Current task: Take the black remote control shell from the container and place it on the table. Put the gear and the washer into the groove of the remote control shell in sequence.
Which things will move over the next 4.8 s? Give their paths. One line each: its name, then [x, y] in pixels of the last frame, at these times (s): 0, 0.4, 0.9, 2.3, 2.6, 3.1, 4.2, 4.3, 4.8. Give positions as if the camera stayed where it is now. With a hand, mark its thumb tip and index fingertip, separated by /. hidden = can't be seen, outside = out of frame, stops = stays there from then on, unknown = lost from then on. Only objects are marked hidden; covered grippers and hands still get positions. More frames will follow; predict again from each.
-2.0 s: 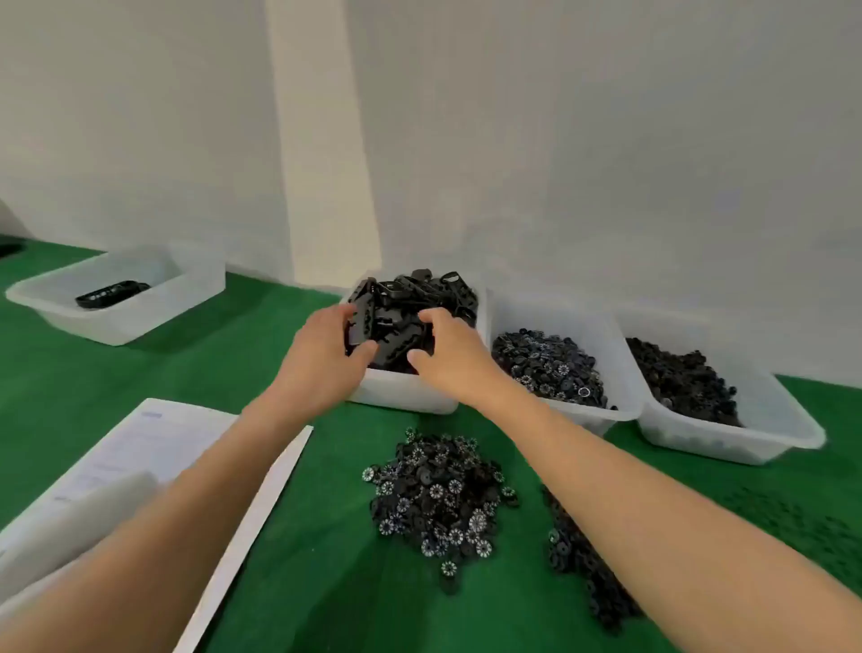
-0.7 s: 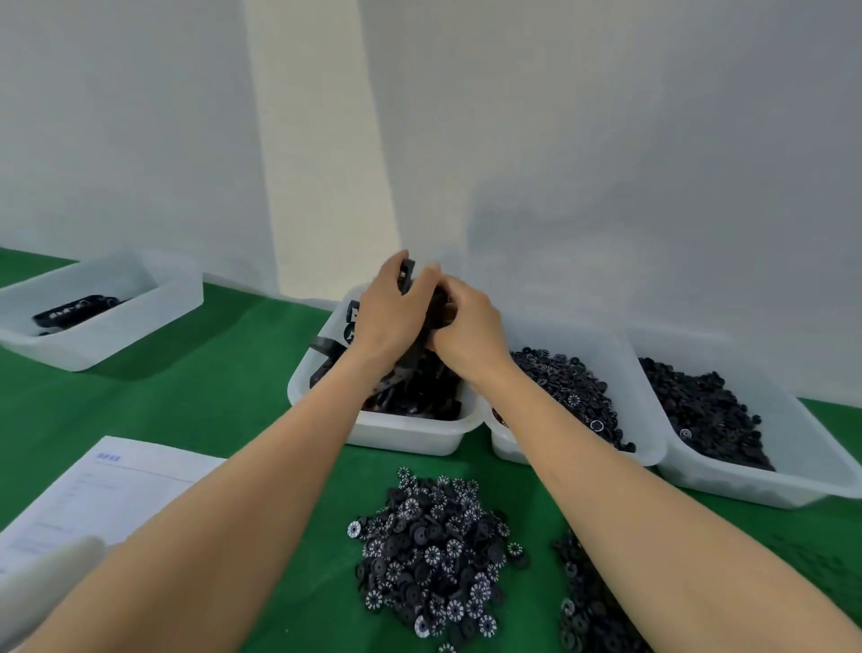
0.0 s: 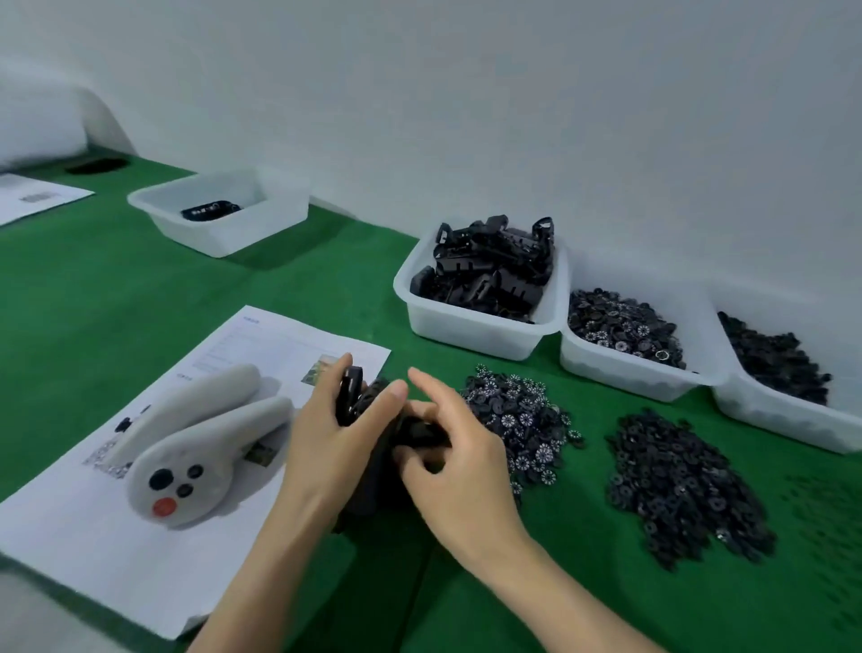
bunch of black plastic shells: [380, 438] [390, 467] [369, 465] stops
black remote control shell: hidden [435, 513] [476, 549] [545, 593] [543, 604] [540, 593] stops
small black numbered gear: hidden hidden hidden hidden [518, 504] [518, 504] [518, 504] [518, 503] [536, 573]
left hand: [408, 388]/[358, 343] [408, 392]/[362, 357] [510, 458]/[502, 445] [529, 594]/[554, 495] [539, 638]/[539, 530] [542, 627]/[521, 537] [538, 624]/[519, 544] stops
right hand: [405, 453]/[398, 374] [452, 489]/[444, 425] [492, 561]/[483, 513] [555, 578]/[553, 573] [562, 501]/[558, 501] [554, 516]/[548, 497] [518, 500]/[529, 498] [503, 498]/[518, 489] [547, 580]/[531, 564]

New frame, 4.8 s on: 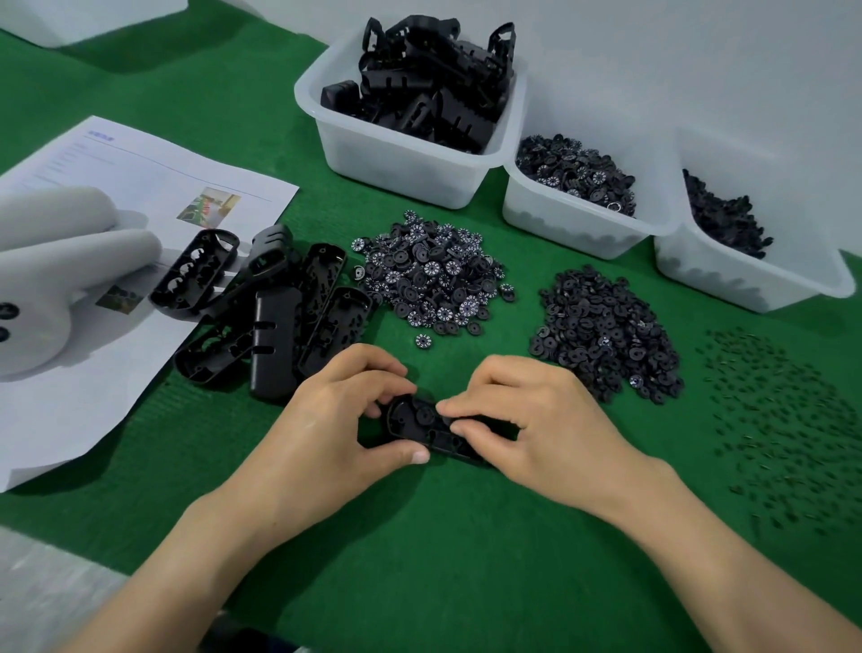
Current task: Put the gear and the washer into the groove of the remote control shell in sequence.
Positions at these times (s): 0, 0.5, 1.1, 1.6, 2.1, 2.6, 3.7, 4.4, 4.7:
black remote control shell: [442, 429] [442, 430] [446, 432] [445, 430] [445, 431] [451, 431] [579, 466] stops
small black numbered gear: [423, 341] [423, 341] [439, 356] [472, 401] [473, 430] [483, 435] hidden hidden hidden
small black washer: hidden hidden hidden hidden hidden hidden [573, 404] [558, 448] [560, 453]
left hand: [439, 459]/[432, 391] [438, 460]/[429, 390] [439, 458]/[430, 388] [436, 458]/[428, 389] [438, 461]/[428, 395] [443, 462]/[427, 394] [571, 497]/[555, 430] stops
right hand: [454, 422]/[439, 408] [449, 427]/[437, 414] [435, 357]/[430, 353] [466, 405]/[459, 392] [473, 431]/[458, 418] [482, 428]/[463, 421] [564, 410]/[569, 401] [560, 457]/[552, 444] [565, 406]/[571, 401]

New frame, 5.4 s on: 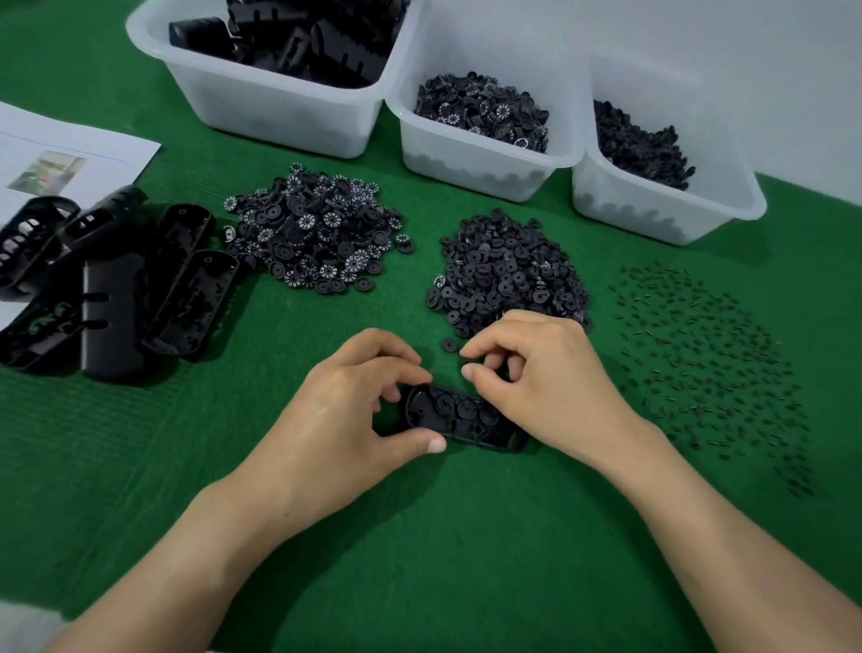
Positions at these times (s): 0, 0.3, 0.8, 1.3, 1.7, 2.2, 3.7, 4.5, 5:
black remote control shell: [463, 417] [465, 417] [465, 418] [465, 418] [466, 420] [519, 468] [711, 555] stops
small black washer: [469, 362] [468, 404] [468, 411] [468, 411] [468, 411] [468, 411] hidden hidden hidden
small black washer: [450, 345] [450, 345] [450, 345] [494, 390] [489, 417] [546, 467] hidden hidden hidden
left hand: [452, 445]/[441, 381] [455, 447]/[440, 384] [455, 446]/[442, 381] [453, 448]/[444, 382] [454, 447]/[442, 384] [509, 503]/[497, 424] [729, 599]/[657, 506] [727, 598]/[656, 509] [713, 595]/[656, 506]
right hand: [464, 365]/[459, 359] [473, 408]/[458, 394] [471, 398]/[452, 372] [491, 399]/[484, 388] [493, 430]/[479, 409] [650, 377]/[650, 374] [655, 461]/[645, 449] [668, 459]/[650, 443] [636, 445]/[643, 455]

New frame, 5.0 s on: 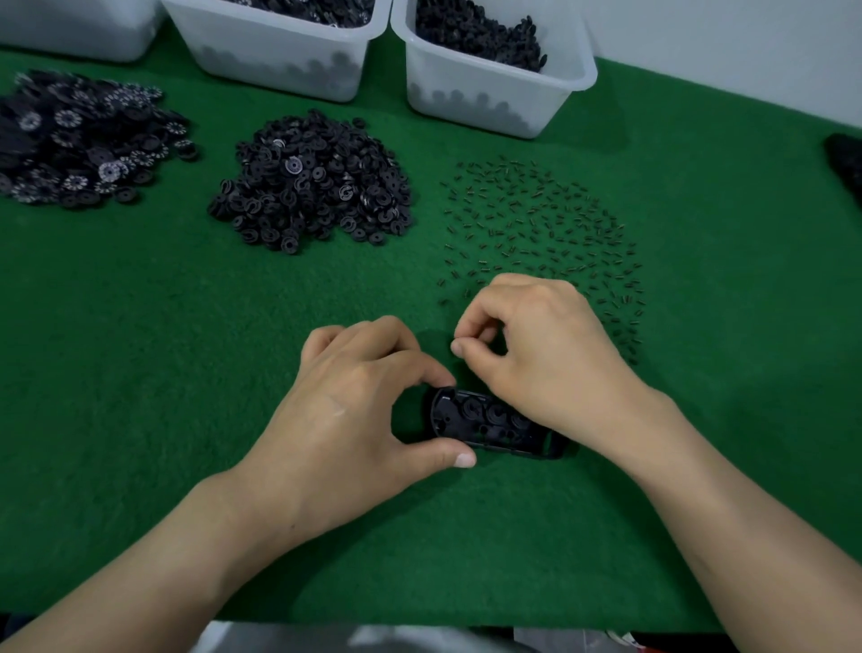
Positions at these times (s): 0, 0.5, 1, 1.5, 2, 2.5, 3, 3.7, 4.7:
tiny metal spring: [454, 345] [486, 316] [472, 407] stops
right hand: [447, 335]/[455, 345] [478, 307]/[487, 320] [473, 409]/[474, 408] [469, 405]/[467, 400] [476, 404]/[469, 408] [476, 403]/[473, 412] [470, 404]/[474, 411] [500, 369]/[500, 377] [504, 390]/[496, 391]

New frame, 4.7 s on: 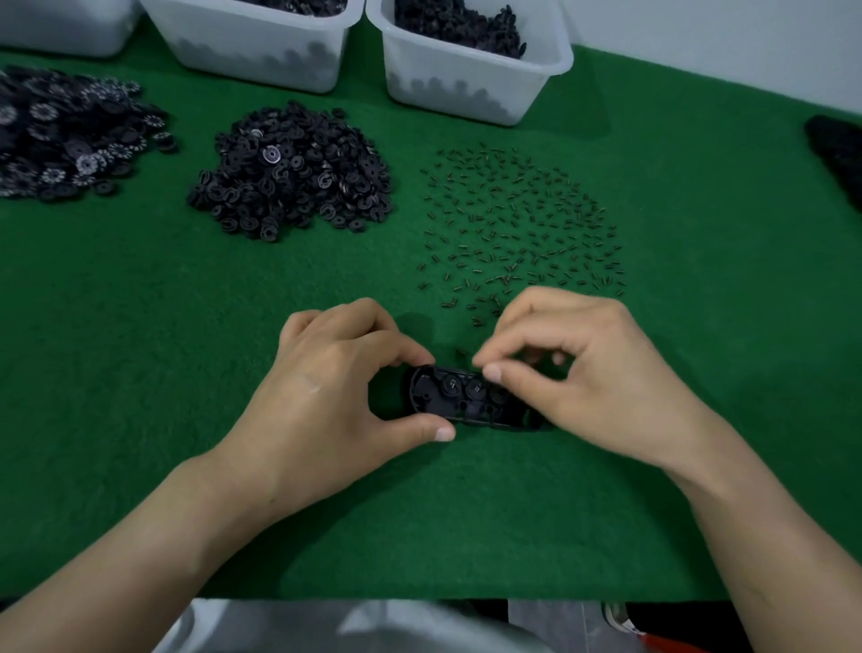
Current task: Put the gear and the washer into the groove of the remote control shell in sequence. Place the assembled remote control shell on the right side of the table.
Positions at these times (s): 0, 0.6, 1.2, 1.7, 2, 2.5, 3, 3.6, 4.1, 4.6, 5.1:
black remote control shell: [475, 399] [475, 399] [478, 400] [478, 400] [479, 401] [484, 401] [633, 151] [594, 56] [594, 50] [594, 50] hidden
tiny metal spring: hidden [501, 355] [503, 392] [500, 394] [501, 394] hidden hidden hidden hidden hidden hidden
left hand: [464, 435]/[438, 375] [465, 435]/[439, 374] [467, 432]/[441, 376] [467, 436]/[441, 371] [479, 445]/[441, 373] [470, 434]/[445, 367] [594, 171]/[592, 138] [592, 92]/[579, 65] [603, 97]/[597, 60] [320, 242]/[348, 245] outside
right hand: [483, 369]/[474, 369] [502, 361]/[501, 363] [508, 387]/[505, 393] [503, 394]/[497, 394] [529, 390]/[498, 393] [512, 431]/[521, 418] [648, 185]/[649, 184] [613, 72]/[606, 77] [621, 76]/[615, 67] [392, 260]/[381, 253] outside

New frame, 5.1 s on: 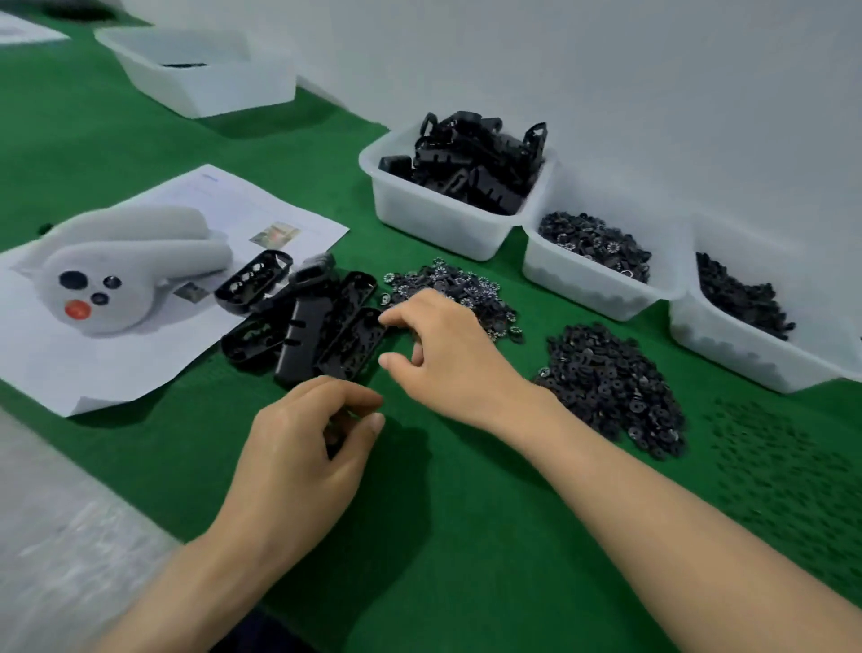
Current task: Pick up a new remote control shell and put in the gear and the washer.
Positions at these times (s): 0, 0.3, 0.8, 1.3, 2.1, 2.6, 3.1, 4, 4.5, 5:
black remote control shell: [354, 345] [358, 341] [447, 433] [469, 448] [436, 434] stops
small black numbered gear: hidden hidden hidden [468, 354] [474, 356] [474, 368] [460, 371] [418, 421] stops
left hand: [380, 420]/[387, 403] [347, 398]/[350, 383] [415, 447]/[436, 361] [435, 442]/[461, 367] [421, 467]/[430, 387] [424, 461]/[428, 407] [423, 455]/[425, 408] stops
right hand: [383, 350]/[379, 316] [371, 323]/[352, 295] [490, 386]/[462, 375] [520, 463]/[466, 438] [468, 354]/[478, 350] [469, 372]/[469, 365] [460, 396]/[456, 382] [428, 427]/[407, 417] [455, 367]/[449, 352] [461, 361]/[451, 362]

